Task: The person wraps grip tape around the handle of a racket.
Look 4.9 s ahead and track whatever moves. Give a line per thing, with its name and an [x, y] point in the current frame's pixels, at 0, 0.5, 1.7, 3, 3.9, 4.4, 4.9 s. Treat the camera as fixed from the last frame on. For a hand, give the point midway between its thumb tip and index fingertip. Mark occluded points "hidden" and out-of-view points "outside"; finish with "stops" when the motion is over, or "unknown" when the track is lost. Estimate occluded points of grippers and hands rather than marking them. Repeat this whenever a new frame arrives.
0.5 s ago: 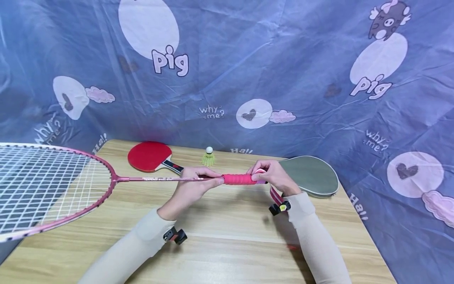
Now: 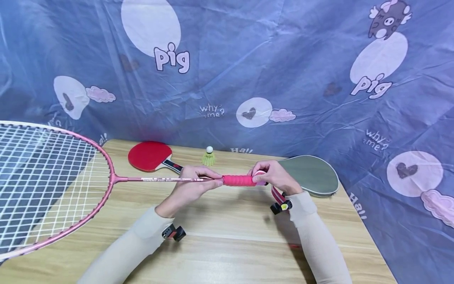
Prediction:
pink and white badminton racket: [124, 179] [124, 185] [122, 155] [131, 160] [133, 155] [132, 162] [133, 169]
left hand: [227, 182] [228, 187] [220, 169] [222, 177] [222, 167] [225, 171] [227, 175]

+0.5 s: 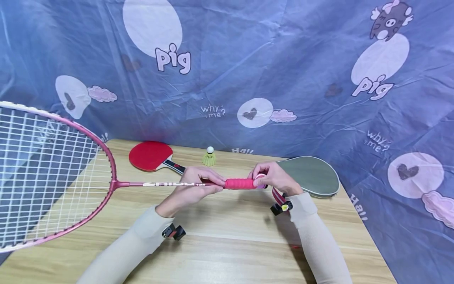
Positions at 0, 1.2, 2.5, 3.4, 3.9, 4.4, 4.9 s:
pink and white badminton racket: [125, 185] [123, 155] [132, 160] [134, 155] [133, 162] [134, 169] [131, 165]
pink grip tape: [243, 184] [240, 175] [242, 179] [242, 172] stops
left hand: [228, 187] [221, 170] [223, 178] [222, 167] [226, 171] [227, 176] [225, 176]

